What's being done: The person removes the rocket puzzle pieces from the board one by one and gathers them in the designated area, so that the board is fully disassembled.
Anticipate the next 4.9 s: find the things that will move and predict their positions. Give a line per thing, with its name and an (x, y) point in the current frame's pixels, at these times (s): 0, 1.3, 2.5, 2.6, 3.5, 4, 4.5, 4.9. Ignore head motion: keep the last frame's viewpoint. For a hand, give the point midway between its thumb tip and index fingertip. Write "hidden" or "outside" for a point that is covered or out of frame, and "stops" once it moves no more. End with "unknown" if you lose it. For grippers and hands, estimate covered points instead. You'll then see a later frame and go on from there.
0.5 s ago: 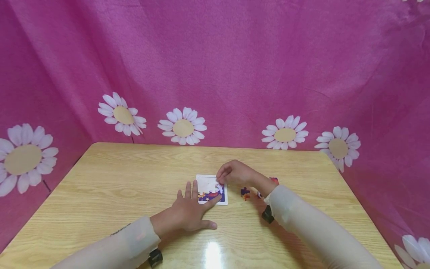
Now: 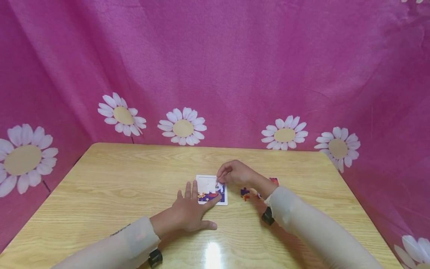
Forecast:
white and purple puzzle piece: (220, 188) (249, 189) (279, 198) stops
right hand: (221, 178) (248, 179) (276, 186) (276, 187) (276, 187) (269, 183) (253, 180) (240, 179)

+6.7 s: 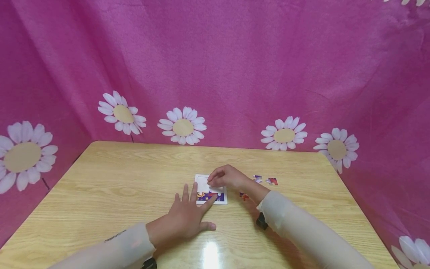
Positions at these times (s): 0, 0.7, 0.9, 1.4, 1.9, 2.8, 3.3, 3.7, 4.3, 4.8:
yellow and purple puzzle piece: (202, 197) (202, 197) (202, 197) (202, 197) (202, 197) (201, 196) (201, 194) (203, 191) (215, 191) (229, 195)
right hand: (212, 180) (207, 184) (204, 186) (204, 188) (204, 188) (204, 189) (204, 187) (206, 184) (217, 182) (229, 186)

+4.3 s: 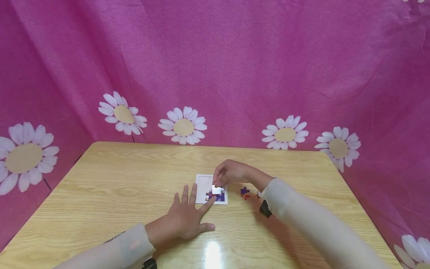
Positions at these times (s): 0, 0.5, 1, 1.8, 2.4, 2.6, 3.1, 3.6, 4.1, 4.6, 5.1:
yellow and purple puzzle piece: (216, 191) (230, 194) (240, 199) (246, 211) stops
right hand: (218, 182) (230, 186) (241, 191) (248, 201) (248, 202) (248, 202) (244, 198) (230, 188) (220, 179) stops

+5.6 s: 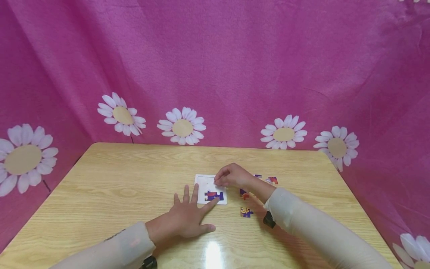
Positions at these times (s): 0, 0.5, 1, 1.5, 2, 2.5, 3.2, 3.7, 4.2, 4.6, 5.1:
red and purple puzzle piece: (210, 196) (210, 196) (211, 195) (210, 195) (210, 193) (214, 191) (229, 192) (243, 196) (258, 207) (265, 211) (264, 213)
right hand: (218, 180) (211, 185) (211, 186) (211, 185) (212, 183) (216, 180) (230, 180) (244, 184) (257, 193) (264, 198) (263, 199)

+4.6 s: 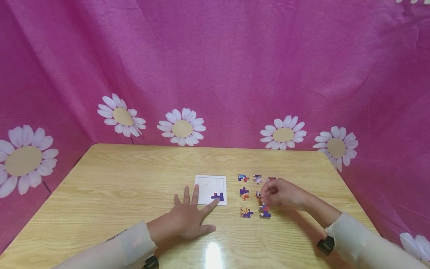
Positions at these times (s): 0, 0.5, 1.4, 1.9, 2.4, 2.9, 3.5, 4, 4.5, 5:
right hand: (264, 198) (263, 200) (263, 200) (262, 199) (257, 196) (238, 190) (224, 189) (225, 191) stops

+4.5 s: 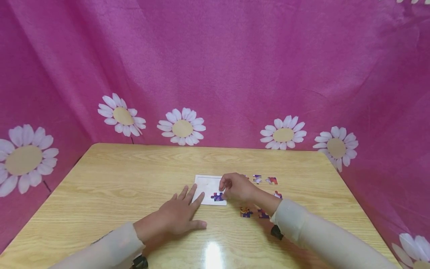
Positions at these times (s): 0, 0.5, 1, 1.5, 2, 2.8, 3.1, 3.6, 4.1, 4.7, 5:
dark purple corner puzzle piece: (218, 197) (218, 197) (218, 196) (218, 197) (217, 197) (219, 196) (225, 196) (239, 198) (259, 202) (283, 213) (287, 216)
left hand: (210, 205) (207, 196) (204, 192) (204, 193) (203, 192) (202, 189) stops
right hand: (224, 192) (225, 192) (225, 193) (225, 192) (225, 190) (227, 188) (232, 187) (243, 188) (262, 192) (285, 203) (290, 207)

